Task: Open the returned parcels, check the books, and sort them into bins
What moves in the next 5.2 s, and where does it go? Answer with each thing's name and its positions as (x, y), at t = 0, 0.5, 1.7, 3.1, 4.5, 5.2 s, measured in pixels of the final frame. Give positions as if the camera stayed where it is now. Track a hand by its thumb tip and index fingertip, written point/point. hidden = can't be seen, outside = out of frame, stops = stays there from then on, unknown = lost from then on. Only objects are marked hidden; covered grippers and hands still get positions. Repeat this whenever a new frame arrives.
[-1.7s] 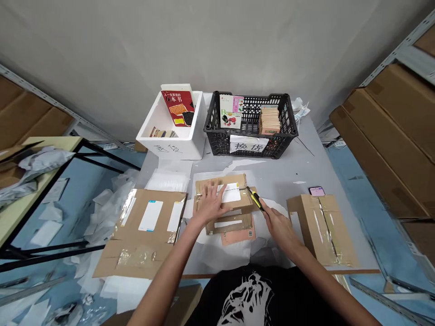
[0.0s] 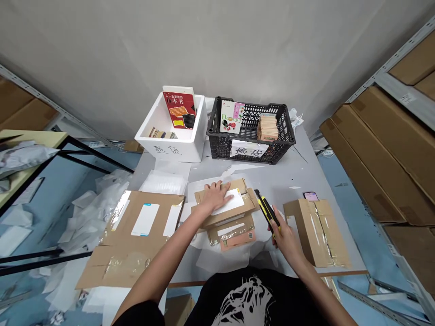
small cardboard box with white labels: (226, 206) (223, 209) (210, 218) stops
yellow and black utility knife: (267, 211) (232, 212) (259, 207) (244, 209) (260, 189) (257, 200)
left hand: (231, 196)/(228, 183) (209, 197)/(207, 197) (200, 247)/(225, 218) (228, 229)/(225, 202) (229, 229)/(225, 201) (209, 223)/(207, 202)
right hand: (272, 221)/(269, 210) (238, 215)/(233, 210) (262, 210)/(260, 211) (252, 222)/(241, 206) (265, 202)/(262, 189) (230, 220)/(238, 206)

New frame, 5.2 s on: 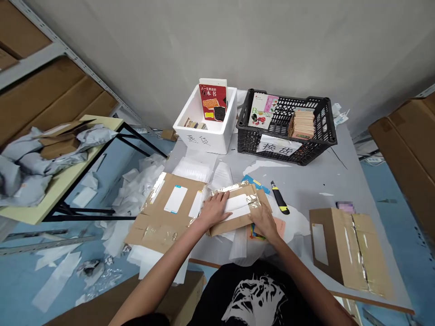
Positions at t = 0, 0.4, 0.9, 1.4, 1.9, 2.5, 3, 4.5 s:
small cardboard box with white labels: (234, 207) (233, 209) (229, 208) (231, 213) (229, 215) (228, 214) (230, 216) (235, 216)
left hand: (230, 212)/(230, 192) (225, 202)/(231, 192) (223, 190)/(219, 183) (218, 212)/(228, 207) (213, 201)/(214, 199) (208, 200)/(213, 190) (217, 221)/(214, 221) (207, 209)/(205, 194)
right hand: (250, 214)/(259, 201) (252, 213)/(259, 200) (250, 221)/(248, 204) (251, 226)/(249, 214) (251, 226)/(249, 219) (258, 219)/(250, 213) (257, 221)/(253, 225) (239, 214)/(247, 215)

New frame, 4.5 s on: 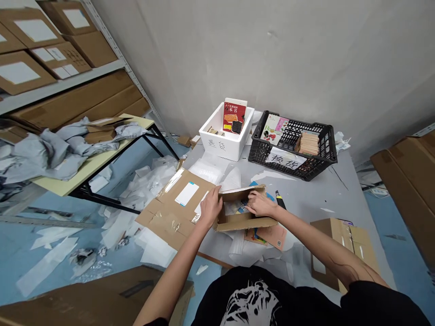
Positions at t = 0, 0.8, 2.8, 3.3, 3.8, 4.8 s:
small cardboard box with white labels: (243, 209) (246, 191) (214, 177) (176, 211) (184, 208) (174, 203)
left hand: (220, 198)/(220, 186) (216, 181)/(220, 178) (152, 223)/(159, 215) (151, 234)/(150, 238) (164, 231)/(160, 232) (227, 195)/(229, 196)
right hand: (247, 208)/(253, 211) (286, 187)/(282, 184) (251, 193)/(254, 185) (204, 199)/(206, 198) (222, 203)/(223, 204) (298, 242)/(299, 237)

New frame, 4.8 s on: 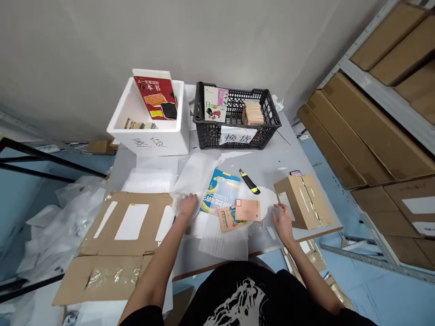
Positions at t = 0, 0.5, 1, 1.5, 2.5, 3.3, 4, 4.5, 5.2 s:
small cardboard box with white labels: (119, 243) (119, 243) (119, 243) (119, 243) (153, 236) stops
taped brown cardboard box: (304, 200) (304, 200) (307, 200) (306, 202) (304, 203) (304, 203) (300, 200) (298, 209) (252, 218)
translucent white foam sheet: (194, 178) (195, 179) (203, 183) (216, 178) (221, 171) (219, 174) stops
left hand: (193, 200)/(194, 200) (200, 199)/(199, 199) (225, 204)/(224, 203) (233, 187)/(234, 182) (202, 204)/(200, 195) (206, 193)/(206, 185) (279, 201)/(275, 195) (302, 204)/(288, 188) (255, 211)/(247, 199)
right hand: (273, 212)/(272, 207) (299, 212)/(297, 207) (312, 206)/(310, 200) (310, 206)/(309, 201) (220, 186)/(217, 188) (235, 211)/(228, 203) (317, 200)/(315, 198) (312, 222)/(312, 207) (278, 204)/(275, 209)

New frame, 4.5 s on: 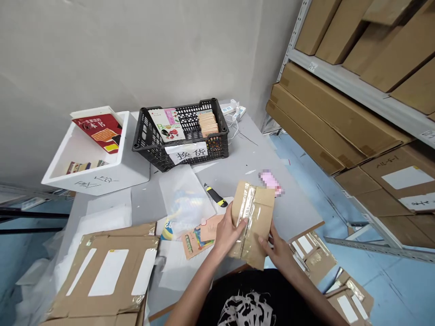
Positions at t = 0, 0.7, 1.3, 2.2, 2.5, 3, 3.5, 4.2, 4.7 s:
yellow and black utility knife: (215, 196) (215, 196) (213, 194) (222, 197) (223, 198) (226, 198) (232, 200) (241, 203) (237, 229)
taped brown cardboard box: (251, 223) (207, 241) (206, 241) (207, 241) (207, 241) (209, 240) (209, 240) (209, 243) (212, 243)
left hand: (245, 219)/(235, 202) (204, 236)/(196, 223) (225, 242)/(201, 228) (225, 246)/(200, 231) (226, 244)/(201, 231) (227, 242)/(202, 230) (227, 241)/(202, 230) (226, 241)/(203, 228) (202, 238)/(190, 237)
right hand: (261, 238)/(268, 217) (237, 219)/(236, 224) (218, 206)/(218, 196) (229, 195)/(222, 197) (231, 196)/(223, 198) (234, 196)/(226, 198) (243, 198)/(235, 201) (251, 201)/(242, 201) (240, 227)/(236, 232)

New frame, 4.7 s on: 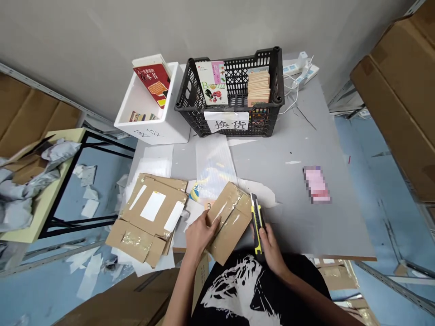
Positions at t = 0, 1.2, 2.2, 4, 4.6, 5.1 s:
yellow and black utility knife: (257, 226) (282, 174) (282, 211) hidden (262, 176) (265, 176)
taped brown cardboard box: (228, 222) (272, 190) (274, 189) (273, 188) (243, 192) (237, 191)
left hand: (219, 217)/(209, 209) (265, 201)/(253, 188) (263, 199)/(253, 187) (258, 162)/(255, 163) (224, 201)/(215, 193) (252, 212)/(238, 177)
right hand: (261, 226)/(254, 226) (284, 188)/(276, 167) (293, 227)/(282, 206) unknown

